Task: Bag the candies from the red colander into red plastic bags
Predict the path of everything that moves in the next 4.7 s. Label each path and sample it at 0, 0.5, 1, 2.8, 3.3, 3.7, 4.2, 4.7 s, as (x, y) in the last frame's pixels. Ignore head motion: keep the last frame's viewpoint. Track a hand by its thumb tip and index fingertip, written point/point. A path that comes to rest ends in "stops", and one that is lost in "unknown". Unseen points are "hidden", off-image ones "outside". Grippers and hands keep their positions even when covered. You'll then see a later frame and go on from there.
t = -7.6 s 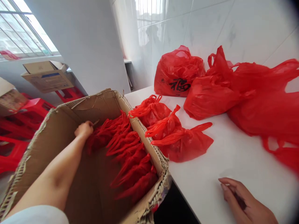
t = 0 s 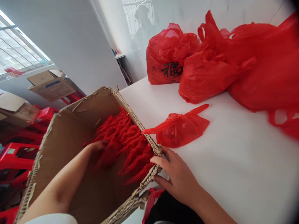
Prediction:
open cardboard box: (91, 156) (92, 151) (95, 151) (92, 151) (116, 131) hidden hidden hidden
right hand: (154, 176)/(150, 161) (154, 176)/(150, 161) (152, 177)/(150, 161) (154, 176)/(150, 161) (149, 181)/(147, 158) outside unknown

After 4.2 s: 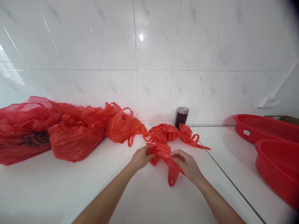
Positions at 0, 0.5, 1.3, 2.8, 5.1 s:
red plastic bag: (164, 159) (153, 148) (168, 190) (168, 158) (183, 207)
left hand: (154, 155)/(152, 150) (136, 142)/(135, 144) (152, 147)/(149, 143) (148, 148)/(151, 149) (149, 160)/(146, 164)
right hand: (176, 158)/(172, 156) (213, 145)/(215, 144) (237, 160)/(235, 157) (203, 147)/(198, 146) unknown

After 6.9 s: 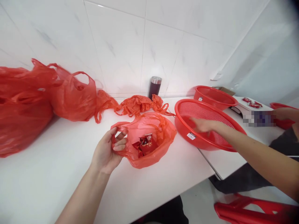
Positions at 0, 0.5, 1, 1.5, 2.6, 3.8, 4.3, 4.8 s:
red plastic bag: (147, 142) (147, 142) (148, 142) (147, 141) (140, 143) (145, 141) (145, 140) (142, 134)
red plastic colander: (209, 126) (209, 126) (209, 126) (209, 126) (200, 121) (189, 106) stops
left hand: (118, 129)/(118, 131) (119, 130)/(119, 131) (119, 130)/(120, 131) (119, 130)/(120, 131) (119, 130)/(120, 131) (117, 129)/(120, 131) (116, 129)/(120, 130) (109, 116)/(114, 116)

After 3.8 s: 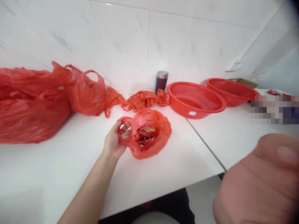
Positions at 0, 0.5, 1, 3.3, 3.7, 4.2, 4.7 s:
red plastic bag: (149, 134) (149, 134) (146, 128) (123, 142) (128, 159) (109, 147) (134, 143)
left hand: (122, 123)/(125, 124) (122, 122)/(125, 123) (114, 110)/(118, 110) outside/(22, 60) (146, 115)/(147, 120) (120, 96)/(124, 112) (116, 120)/(125, 117)

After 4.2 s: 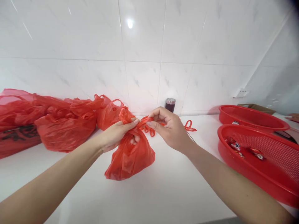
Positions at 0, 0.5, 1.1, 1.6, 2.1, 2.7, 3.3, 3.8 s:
red plastic bag: (131, 156) (146, 158) (145, 159) (148, 162) (150, 151) (147, 147) (144, 152) hidden
left hand: (140, 121)/(141, 132) (134, 137)/(141, 135) (125, 150)/(133, 151) (140, 142)/(142, 145) (145, 136)/(141, 137) (132, 138)/(128, 139) (145, 145)/(145, 145) unknown
right hand: (147, 125)/(148, 125) (144, 126)/(137, 126) (166, 141)/(164, 146) (155, 144)/(152, 144) (166, 139)/(164, 139) (169, 141)/(167, 139) (177, 137)/(175, 133) (180, 131)/(181, 124)

